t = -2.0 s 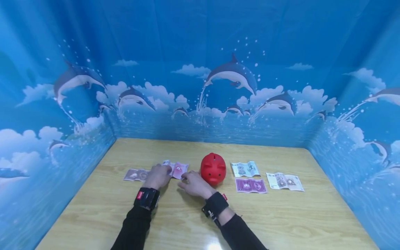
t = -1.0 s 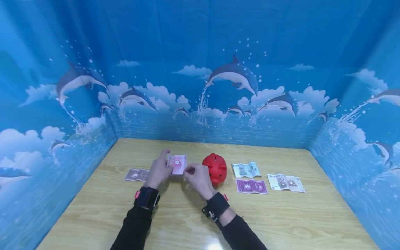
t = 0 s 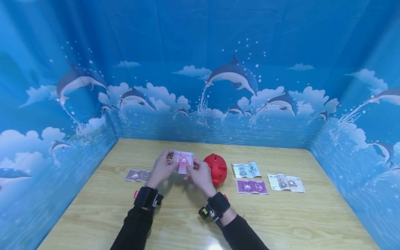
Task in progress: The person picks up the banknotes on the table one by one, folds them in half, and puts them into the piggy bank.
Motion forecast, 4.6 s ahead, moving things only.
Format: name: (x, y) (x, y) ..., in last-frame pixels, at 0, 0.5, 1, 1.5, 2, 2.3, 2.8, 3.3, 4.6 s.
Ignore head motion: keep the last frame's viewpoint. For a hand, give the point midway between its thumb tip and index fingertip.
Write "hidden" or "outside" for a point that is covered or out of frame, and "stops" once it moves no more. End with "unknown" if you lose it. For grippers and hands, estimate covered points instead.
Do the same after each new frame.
left hand: (176, 158) (176, 156) (176, 153) (179, 157) (180, 156) (181, 156) (184, 160) (181, 154) (186, 158)

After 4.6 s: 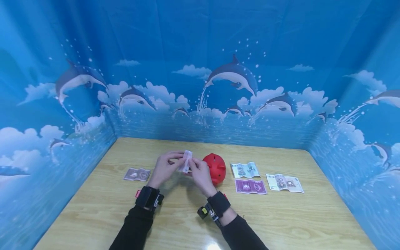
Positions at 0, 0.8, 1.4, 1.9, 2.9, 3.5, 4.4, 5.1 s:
pink banknote: (186, 161) (188, 158) (188, 157) (188, 155) (190, 155) (190, 154) (191, 154) (195, 153)

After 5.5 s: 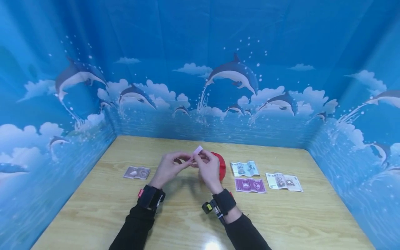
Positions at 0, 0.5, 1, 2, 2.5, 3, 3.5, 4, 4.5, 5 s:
pink banknote: (196, 152) (197, 152) (201, 154) (210, 150) (212, 150) (214, 149) (216, 148) (217, 148) stops
left hand: (191, 161) (191, 162) (194, 163) (204, 159) (207, 157) (208, 156) (211, 157) (211, 156) (213, 158) (216, 161)
right hand: (193, 153) (192, 153) (195, 156) (205, 151) (208, 151) (209, 149) (211, 149) (212, 149) (215, 148) (215, 150)

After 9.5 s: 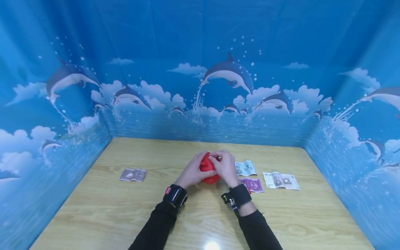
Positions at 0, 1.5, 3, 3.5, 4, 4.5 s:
left hand: (212, 162) (212, 162) (182, 169) (172, 167) (161, 165) (144, 167)
right hand: (209, 156) (210, 155) (210, 155) (195, 160) (169, 179) (159, 185)

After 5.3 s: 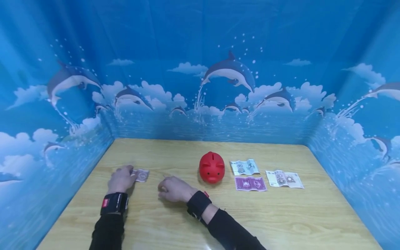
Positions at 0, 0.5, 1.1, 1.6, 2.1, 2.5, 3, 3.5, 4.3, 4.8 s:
brownish-purple banknote: (139, 175) (139, 176) (148, 173) (159, 166) (170, 168) (173, 166) (177, 163) stops
left hand: (133, 172) (135, 178) (141, 167) (156, 164) (167, 165) (166, 158) (173, 164) (173, 166) (172, 165) (176, 164)
right hand: (157, 192) (159, 192) (164, 186) (171, 174) (173, 166) (175, 163) (176, 160) stops

